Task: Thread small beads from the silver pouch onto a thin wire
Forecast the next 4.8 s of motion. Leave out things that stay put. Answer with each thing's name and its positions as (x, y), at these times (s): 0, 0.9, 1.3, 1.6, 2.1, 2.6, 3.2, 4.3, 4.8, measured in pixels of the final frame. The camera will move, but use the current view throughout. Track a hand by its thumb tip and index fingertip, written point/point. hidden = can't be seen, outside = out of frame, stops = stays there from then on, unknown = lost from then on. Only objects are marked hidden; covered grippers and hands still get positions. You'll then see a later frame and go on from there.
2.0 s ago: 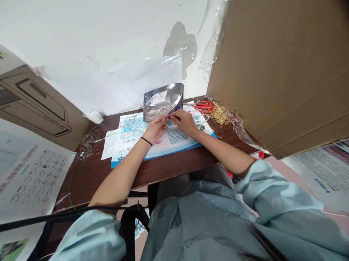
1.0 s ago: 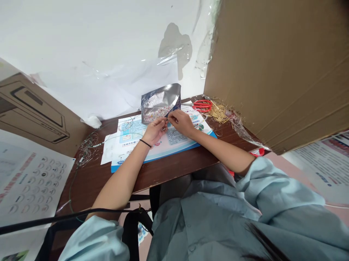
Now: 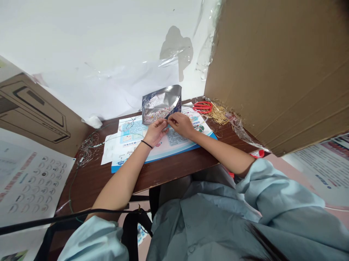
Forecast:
thin beading wire: (167, 121) (165, 122) (158, 121) (157, 122) (163, 119) (166, 120) (167, 121) (164, 122) (166, 123)
left hand: (169, 122)/(165, 122) (167, 119)/(164, 123) (146, 111)/(145, 115) (142, 108)/(141, 114) unknown

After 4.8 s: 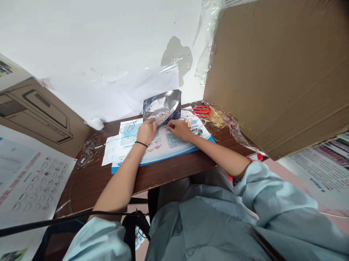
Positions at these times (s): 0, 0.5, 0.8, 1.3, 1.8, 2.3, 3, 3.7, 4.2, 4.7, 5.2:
thin beading wire: (166, 126) (166, 127) (166, 127) (166, 127) (167, 125) (167, 124) (167, 124) (167, 124) (166, 124) (165, 124) (154, 125)

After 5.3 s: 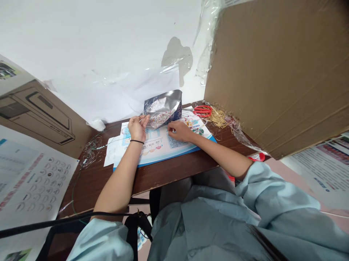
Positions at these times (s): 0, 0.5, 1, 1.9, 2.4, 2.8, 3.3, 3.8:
thin beading wire: (155, 126) (160, 128) (166, 126) stops
left hand: (140, 114)/(138, 117) (150, 116)/(149, 119) (169, 124)/(166, 128) (162, 129)/(162, 126) (157, 127)/(158, 130) (154, 129)/(157, 131) stops
right hand: (170, 132)/(169, 133) (169, 133)/(170, 135) (166, 128)/(165, 126) (172, 123)/(172, 125) (171, 122)/(172, 125) (170, 123)/(171, 126) stops

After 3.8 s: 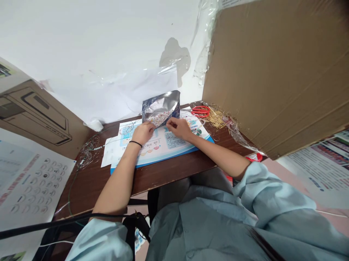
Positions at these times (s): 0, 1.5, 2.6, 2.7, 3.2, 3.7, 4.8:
left hand: (151, 129)/(156, 129) (165, 127)/(163, 125) stops

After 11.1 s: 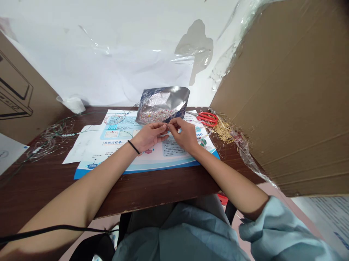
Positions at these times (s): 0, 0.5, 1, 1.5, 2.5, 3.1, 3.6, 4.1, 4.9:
thin beading wire: (168, 125) (167, 127) (166, 125) (159, 127) (155, 127) (164, 123) (163, 128) (163, 129) (163, 126)
left hand: (169, 126)/(167, 128) (169, 125)/(167, 127) (167, 126)/(165, 130) (146, 113)/(144, 115) (143, 111)/(142, 112) (163, 123)/(163, 127) (151, 130)/(154, 131) (151, 128)/(152, 132) (155, 119)/(156, 119)
right hand: (169, 124)/(169, 127) (169, 125)/(167, 127) (168, 126)/(166, 128) (166, 131)/(166, 132) (162, 137)/(161, 137) (163, 125)/(162, 132) (164, 129)/(165, 134) (164, 130)/(163, 135) (165, 128)/(163, 130)

